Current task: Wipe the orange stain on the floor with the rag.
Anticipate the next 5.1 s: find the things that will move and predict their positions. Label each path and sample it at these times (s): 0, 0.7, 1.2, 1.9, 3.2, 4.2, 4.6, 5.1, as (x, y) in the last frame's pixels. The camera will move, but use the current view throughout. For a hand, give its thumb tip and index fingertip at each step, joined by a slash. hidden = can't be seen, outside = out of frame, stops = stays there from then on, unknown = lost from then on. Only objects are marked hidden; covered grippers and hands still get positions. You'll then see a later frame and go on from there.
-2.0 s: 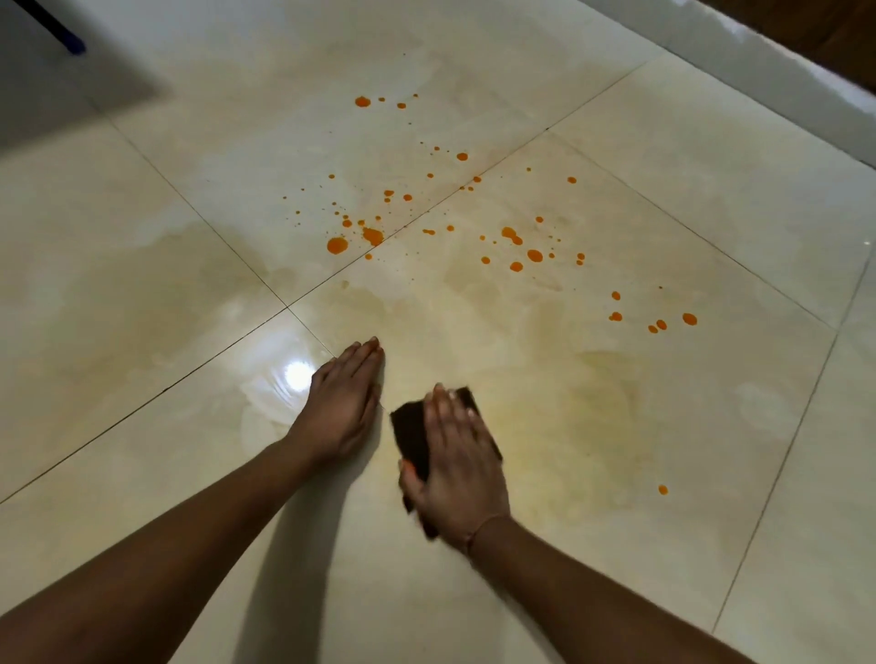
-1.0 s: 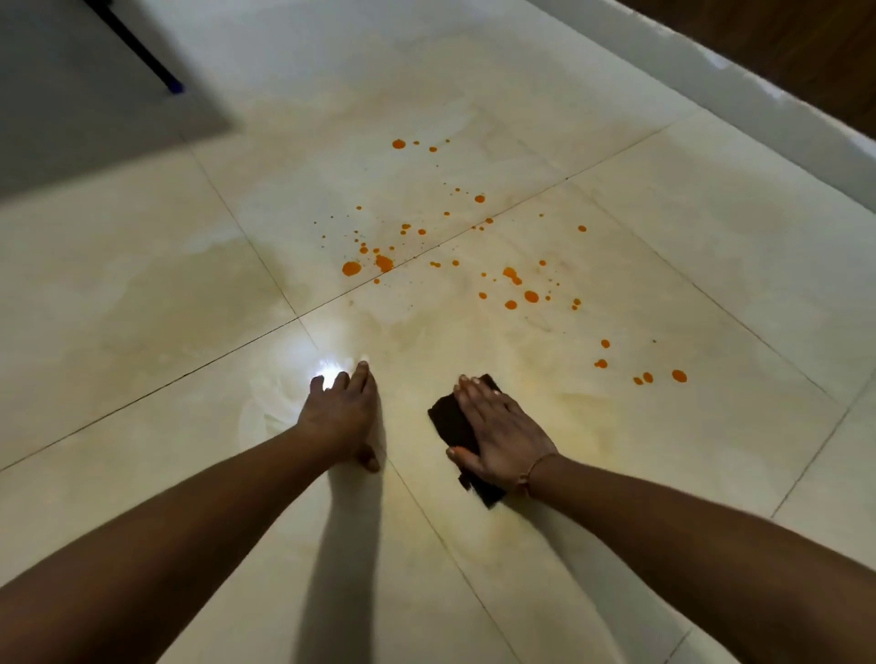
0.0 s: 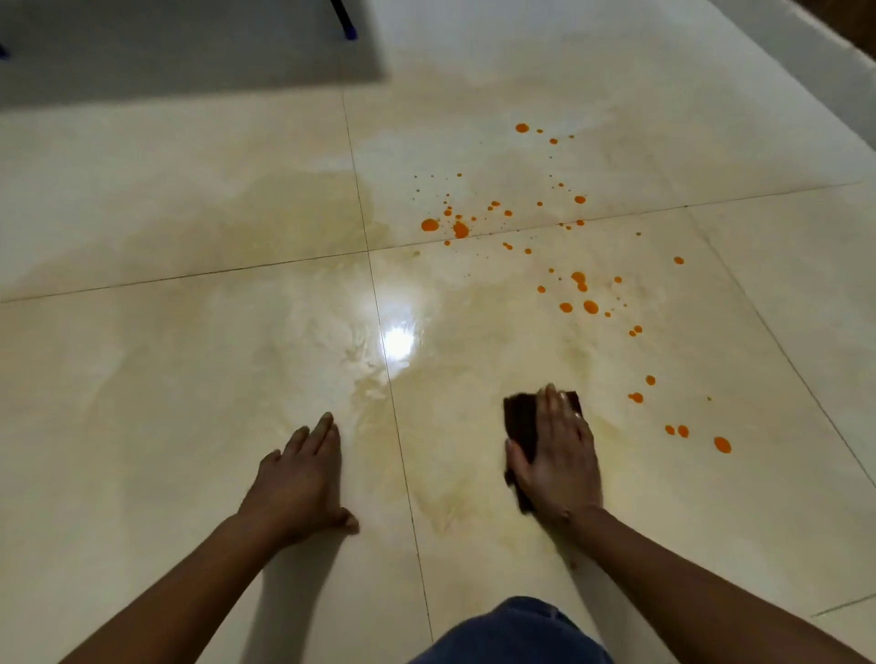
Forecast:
dark brown rag: (539, 445) (536, 535) (450, 404) (379, 489) (308, 425) (338, 374) (421, 404) (413, 424)
left hand: (366, 512)/(331, 412) (370, 526)/(345, 413) (314, 488)/(283, 420) (267, 513)/(215, 434) (237, 563)/(217, 431) (239, 560)/(182, 445) (360, 498)/(319, 391) (362, 499)/(320, 392)
right hand: (512, 438)/(545, 393) (518, 542)/(535, 474) (421, 405)/(453, 360) (366, 511)/(366, 441) (292, 444)/(303, 388) (310, 385)/(331, 334) (404, 415)/(418, 360) (398, 436)/(401, 382)

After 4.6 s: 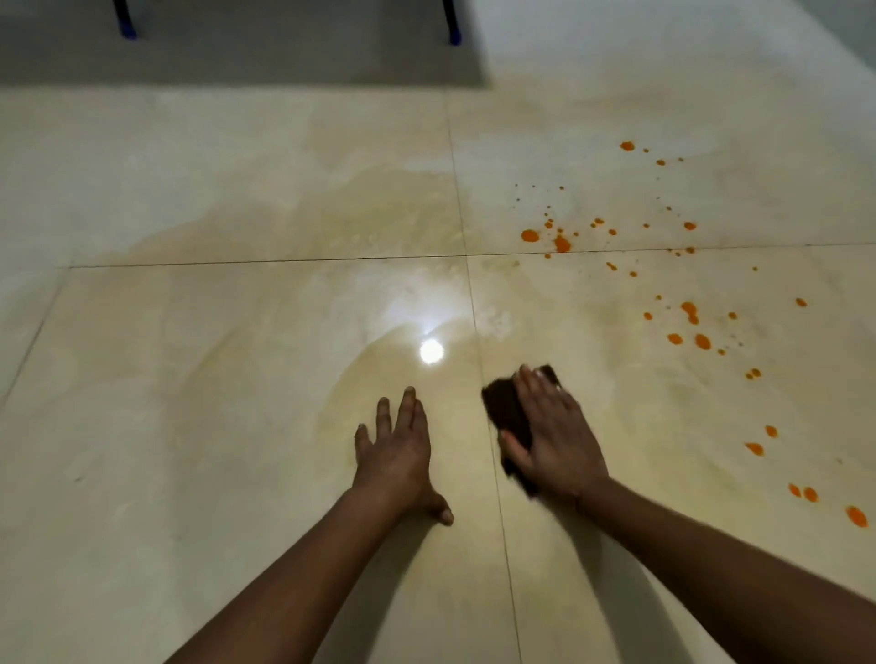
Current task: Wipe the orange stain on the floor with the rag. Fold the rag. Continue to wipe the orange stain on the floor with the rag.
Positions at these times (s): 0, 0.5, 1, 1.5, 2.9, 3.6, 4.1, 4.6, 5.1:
dark brown rag: (520, 422) (511, 442) (508, 448) hidden hidden hidden hidden outside outside
left hand: (450, 513)/(415, 393) (452, 515)/(414, 395) (443, 433)/(411, 413) unknown
right hand: (501, 431)/(519, 374) (495, 453)/(500, 395) (505, 403)/(486, 416) unknown

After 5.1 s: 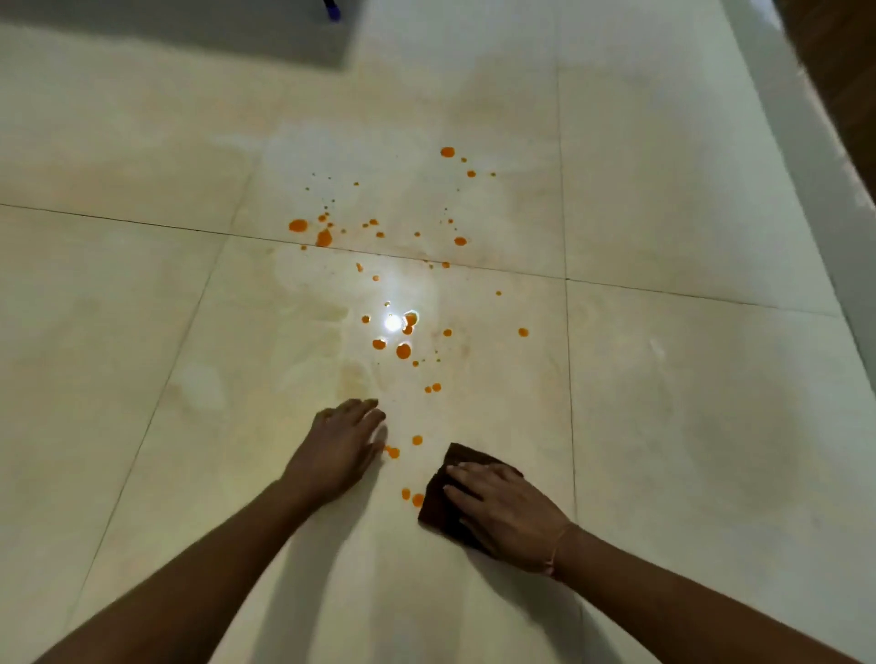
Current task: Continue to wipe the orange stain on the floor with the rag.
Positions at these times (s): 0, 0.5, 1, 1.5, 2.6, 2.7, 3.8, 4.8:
dark brown rag: (465, 496) (470, 488) (448, 464) (427, 419) (427, 481) (407, 433) (387, 504) (357, 425)
left hand: (380, 441)/(378, 419) (365, 464)/(355, 431) (347, 458)/(350, 417) (335, 452)/(338, 414) (301, 415)/(289, 386) (300, 416)/(289, 385) (296, 416)/(291, 386) (291, 416)/(290, 386)
right hand: (465, 520)/(454, 495) (448, 530)/(435, 488) (409, 495)/(408, 445) (386, 440)/(397, 392) (386, 494)/(397, 435) (361, 428)/(386, 378) (374, 528)/(365, 475) (325, 453)/(333, 405)

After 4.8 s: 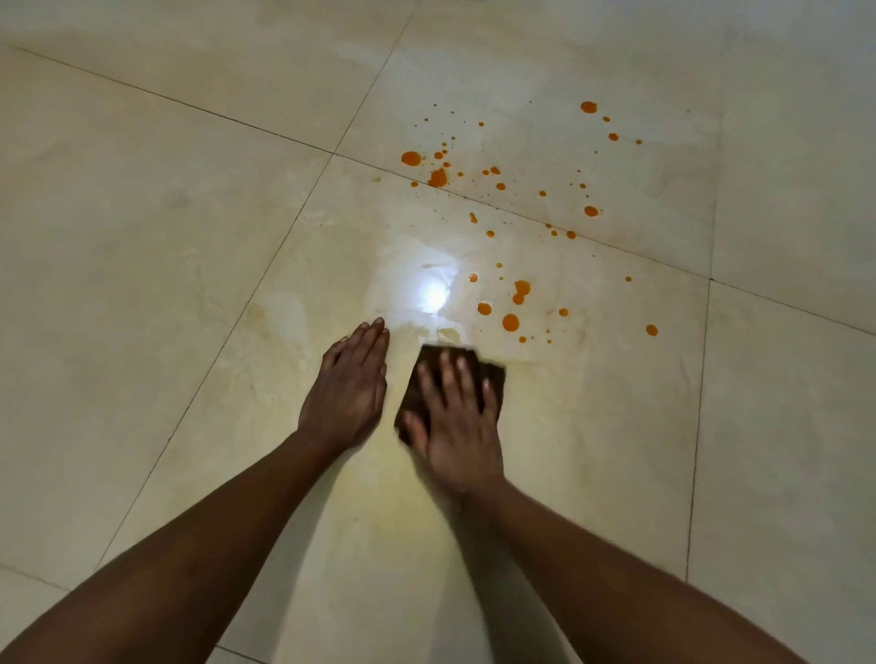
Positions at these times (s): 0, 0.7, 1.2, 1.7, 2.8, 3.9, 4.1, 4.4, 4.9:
dark brown rag: (450, 394) (444, 444) (459, 382) (490, 322) (517, 245) (652, 306) (659, 312) (647, 317) (602, 268)
left hand: (380, 368)/(380, 334) (380, 369)/(380, 336) (381, 370)/(381, 336) (439, 321)/(430, 284) (453, 368)/(410, 270) (534, 408)/(554, 314) (540, 404)/(560, 306) (527, 390)/(522, 301) (481, 278)/(500, 212)
right hand: (411, 417)/(427, 366) (407, 476)/(412, 412) (423, 401)/(444, 349) (453, 338)/(467, 293) (494, 265)/(486, 224) (615, 323)/(631, 280) (622, 329)/(639, 287) (611, 341)/(624, 296) (571, 294)/(574, 249)

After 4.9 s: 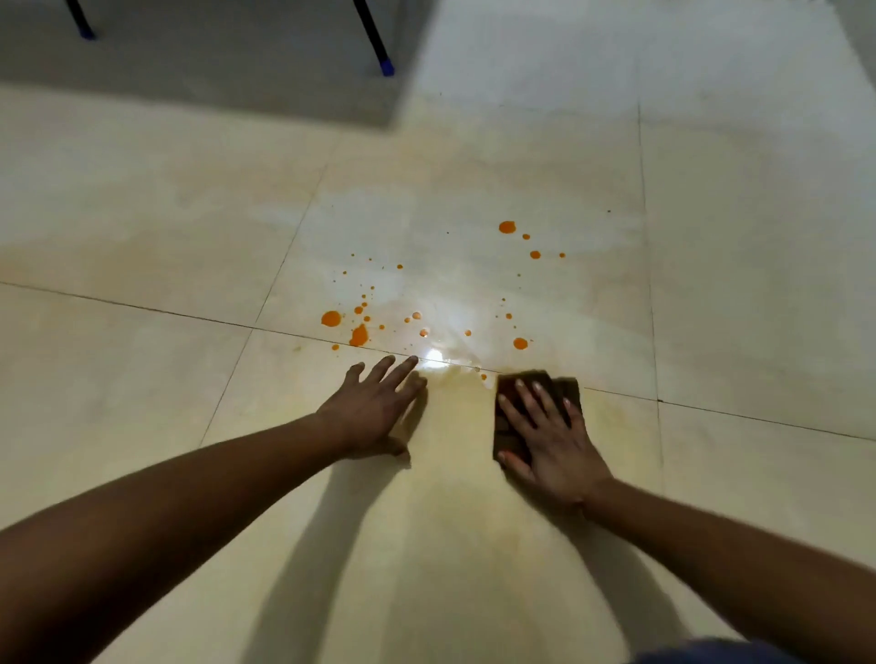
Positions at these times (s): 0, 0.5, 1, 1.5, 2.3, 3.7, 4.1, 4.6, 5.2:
dark brown rag: (535, 416) (462, 371) (430, 335) (353, 360) (326, 326) (333, 368) (301, 369) (298, 333) (323, 306)
left hand: (406, 450)/(420, 371) (312, 451)/(301, 363) (313, 454)/(302, 359) (266, 445)/(232, 339) (267, 444)/(225, 337) (261, 445)/(228, 336) (262, 445)/(229, 336) (267, 443)/(230, 337) (277, 431)/(233, 333)
right hand: (504, 454)/(505, 394) (435, 392)/(440, 346) (395, 360)/(409, 317) (326, 394)/(329, 344) (300, 356)/(302, 310) (316, 405)/(303, 356) (295, 406)/(275, 364) (272, 367)/(269, 321) (295, 337)/(298, 295)

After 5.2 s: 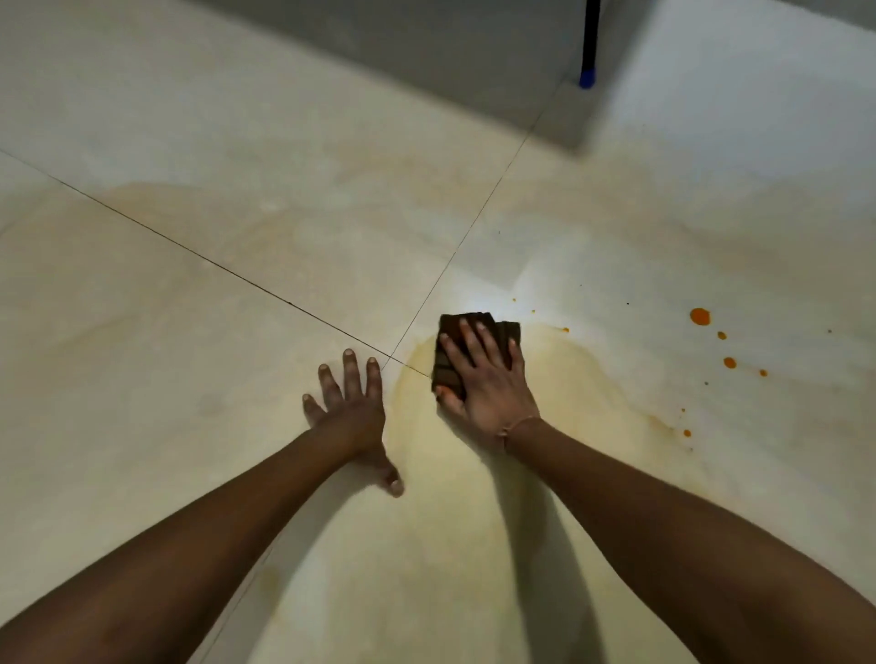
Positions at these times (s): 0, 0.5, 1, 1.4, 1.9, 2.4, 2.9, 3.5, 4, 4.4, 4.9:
dark brown rag: (476, 357) (591, 374) (589, 331) (525, 375) (434, 374) (590, 407) (723, 410) (747, 463) (766, 384) (727, 366) (639, 311)
left hand: (396, 490)/(368, 357) (496, 427)/(469, 307) (498, 418)/(466, 304) (351, 493)/(312, 365) (342, 500)/(315, 367) (479, 496)/(474, 367) (582, 450)/(576, 326) (588, 451)/(579, 321) (592, 451)/(578, 319) (595, 450)/(583, 318) (596, 446)/(585, 315)
right hand: (439, 387)/(447, 333) (557, 406)/(564, 349) (553, 351)/(561, 302) (505, 416)/(493, 354) (402, 417)/(400, 355) (551, 439)/(564, 377) (674, 421)/(702, 378) (691, 484)/(720, 428) (720, 400)/(745, 357) (688, 385)/(705, 336) (606, 326)/(621, 282)

